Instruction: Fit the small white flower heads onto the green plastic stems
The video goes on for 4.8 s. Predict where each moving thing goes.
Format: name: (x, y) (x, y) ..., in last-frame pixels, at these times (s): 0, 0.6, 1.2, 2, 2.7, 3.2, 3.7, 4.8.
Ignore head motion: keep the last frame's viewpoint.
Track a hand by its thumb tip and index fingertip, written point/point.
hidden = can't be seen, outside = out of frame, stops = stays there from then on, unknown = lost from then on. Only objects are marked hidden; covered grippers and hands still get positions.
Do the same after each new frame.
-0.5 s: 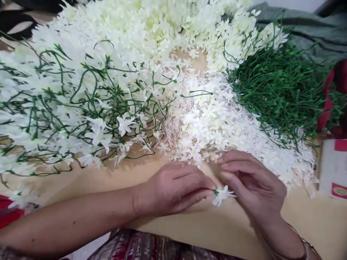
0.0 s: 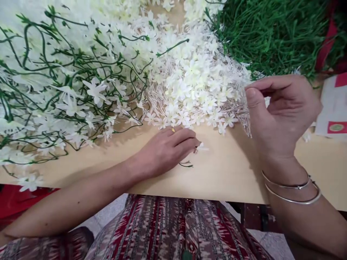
green plastic stem with white flower: (187, 160) (180, 152) stops
small white flower head: hidden (200, 102) (229, 104) (223, 88) (225, 81) (213, 85) (220, 93) (227, 100)
left hand: (194, 149)/(198, 144) (191, 112)/(201, 106) (230, 118)/(227, 96) (224, 92)/(220, 83) (221, 82)/(217, 85) (211, 89)/(209, 82) (219, 94)/(212, 92) (221, 106)/(230, 105)
right hand: (247, 92)/(248, 90) (230, 100)/(222, 101) (235, 102)/(230, 103) (254, 91)/(251, 88) (235, 98)/(233, 100) (239, 99)/(239, 97) (233, 101)/(234, 99) (226, 104)/(237, 104)

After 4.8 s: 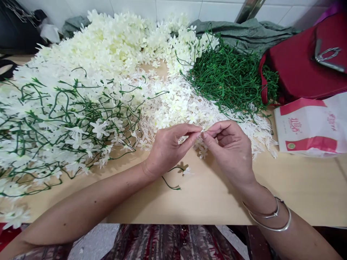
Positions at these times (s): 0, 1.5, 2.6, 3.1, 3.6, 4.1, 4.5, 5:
green plastic stem with white flower: (172, 177) (172, 177) (172, 177) (172, 177) (172, 177) (178, 181) (190, 186) (179, 168)
small white flower head: (203, 131) (201, 133) (207, 133) (207, 134) (207, 130) (216, 132) (210, 134) (195, 153)
left hand: (199, 136)/(205, 135) (201, 136)/(200, 132) (207, 141)/(205, 135) (206, 141)/(206, 141) (199, 134)/(202, 132) (184, 196)/(184, 190) (190, 189)/(187, 189) (182, 156)/(182, 154)
right hand: (203, 134)/(210, 134) (204, 135)/(203, 136) (207, 138)/(213, 142) (208, 138)/(207, 133) (209, 132)/(213, 132) (214, 131)/(219, 131) (207, 134)/(210, 132) (190, 151)/(192, 151)

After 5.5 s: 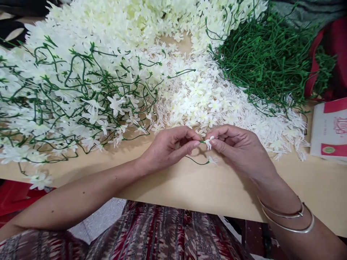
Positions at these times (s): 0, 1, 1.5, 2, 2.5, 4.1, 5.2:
small white flower head: (209, 142) (203, 144) (204, 144) (202, 136) (203, 141) hidden hidden
left hand: (200, 144)/(201, 144) (200, 144)/(196, 147) (199, 143)/(195, 146) (197, 141)/(195, 143) (197, 143)/(197, 144) (139, 114)/(111, 47) (190, 116)/(210, 100)
right hand: (206, 141)/(207, 142) (200, 143)/(204, 144) (200, 143)/(203, 144) (204, 140)/(202, 131) (201, 143)/(204, 141) (229, 121)/(226, 122) (240, 114)/(235, 108)

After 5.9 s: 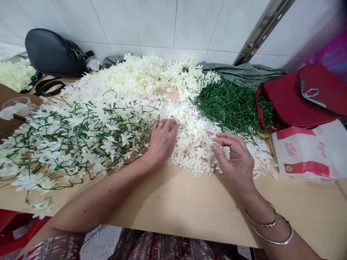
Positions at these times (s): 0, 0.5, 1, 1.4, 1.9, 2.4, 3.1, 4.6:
bent green plastic stem: (173, 120) (171, 106) (149, 101) (132, 96) stops
small white flower head: hidden hidden hidden (204, 153) (193, 138) (193, 136) (198, 142) (199, 147)
left hand: (174, 131)/(179, 127) (171, 109)/(175, 107) (153, 98)/(154, 77) (203, 155)/(207, 152) (194, 141)/(192, 138) (190, 136)/(191, 137) (195, 143)/(198, 139) (193, 120)/(198, 116)
right hand: (214, 146)/(214, 141) (215, 146)/(211, 143) (216, 144)/(216, 137) (206, 154)/(205, 155) (213, 132)/(209, 132) (210, 140)/(210, 143) (201, 146)/(202, 151) (200, 149)/(201, 150)

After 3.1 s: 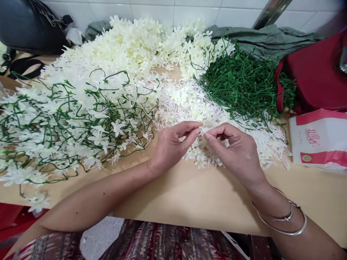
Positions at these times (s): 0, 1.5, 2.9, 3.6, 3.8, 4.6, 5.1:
small white flower head: (203, 131) (204, 136) (217, 123) (218, 131) (216, 136) (206, 141) (200, 139)
forked green plastic stem: hidden hidden (213, 138) (201, 133) (193, 147) (191, 153) (189, 153)
left hand: (199, 131)/(202, 127) (197, 104)/(203, 99) (210, 107)/(197, 110) (208, 139)/(201, 133) (209, 137)/(202, 136) (202, 142)/(199, 144) (202, 140)/(197, 143)
right hand: (206, 135)/(207, 141) (205, 138)/(205, 140) (216, 122)/(217, 122) (215, 130)/(215, 127) (213, 137)/(211, 134) (201, 139)/(205, 141) (196, 138)/(200, 140)

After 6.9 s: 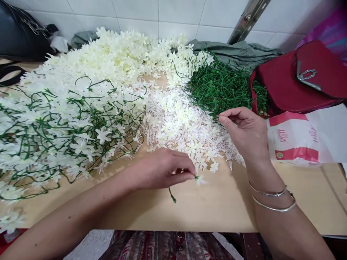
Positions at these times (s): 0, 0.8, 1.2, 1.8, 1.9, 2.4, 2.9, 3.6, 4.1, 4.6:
small white flower head: (201, 180) (189, 185) stops
forked green plastic stem: (175, 185) (169, 176) stops
small white flower head: hidden hidden (174, 124) (176, 109) (178, 114) (182, 117) (191, 123) (195, 133) (198, 132) (193, 127)
left hand: (194, 176)/(194, 179) (187, 157)/(188, 157) (174, 130)/(177, 122) (173, 115)/(171, 117) (176, 115)/(172, 117) (180, 123)/(177, 110) (185, 127)/(189, 122) (199, 138)/(202, 132) (183, 125)/(189, 122) (190, 126)/(187, 127)
right hand: (220, 116)/(222, 116) (215, 124)/(212, 127) (214, 120)/(210, 121) (202, 131)/(201, 134) (205, 129)/(206, 132) (203, 127)/(205, 128) (196, 133)/(199, 121) (193, 134)/(192, 137) (199, 131)/(194, 135) (196, 133)/(194, 127)

